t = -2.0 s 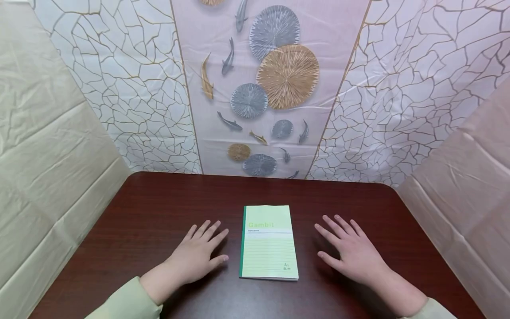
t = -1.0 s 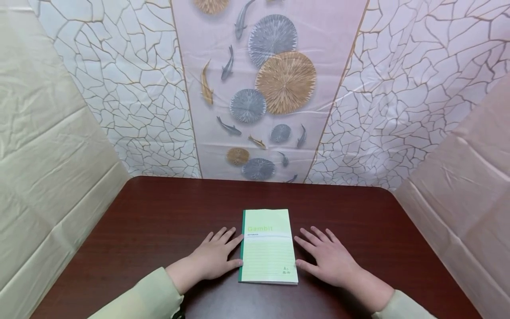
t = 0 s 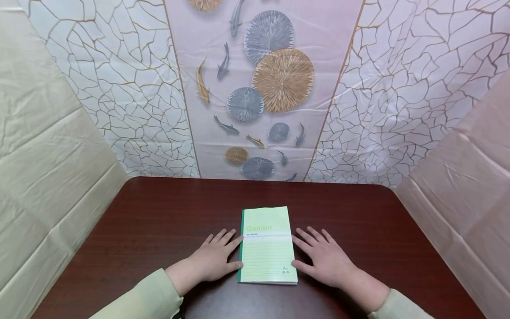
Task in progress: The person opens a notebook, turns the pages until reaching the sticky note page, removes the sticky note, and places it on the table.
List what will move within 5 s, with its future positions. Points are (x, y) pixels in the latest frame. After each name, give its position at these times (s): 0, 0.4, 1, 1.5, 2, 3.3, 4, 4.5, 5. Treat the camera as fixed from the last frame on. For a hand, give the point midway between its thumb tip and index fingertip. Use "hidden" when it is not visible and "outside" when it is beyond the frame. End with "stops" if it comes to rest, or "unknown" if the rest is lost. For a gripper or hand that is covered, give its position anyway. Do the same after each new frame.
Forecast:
green-covered lined notebook: (267, 245) (267, 244) (267, 244) (265, 244) (266, 244) (265, 244) (264, 245) (264, 246) (255, 244)

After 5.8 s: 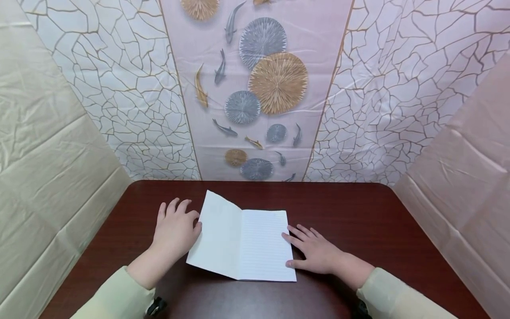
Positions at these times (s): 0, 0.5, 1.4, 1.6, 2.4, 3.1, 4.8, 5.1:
left hand: (204, 220) (198, 232) (202, 243) (204, 240) (249, 252) (254, 256) unknown

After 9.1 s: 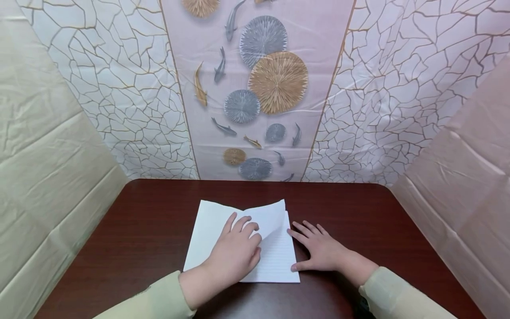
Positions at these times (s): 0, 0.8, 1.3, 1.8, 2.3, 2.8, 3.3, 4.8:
left hand: (262, 244) (237, 235) (217, 238) (200, 249) (191, 264) (191, 274) (192, 271) (253, 256)

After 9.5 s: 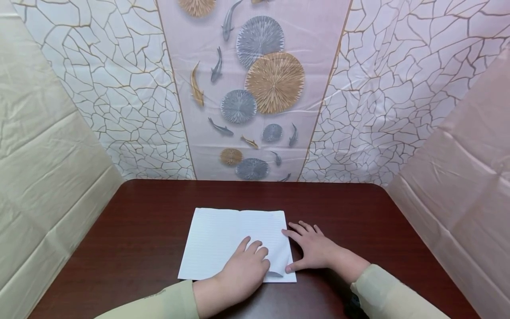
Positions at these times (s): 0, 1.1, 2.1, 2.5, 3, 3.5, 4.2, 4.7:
left hand: (268, 265) (268, 251) (256, 236) (238, 234) (212, 241) (196, 255) (187, 273) (188, 276)

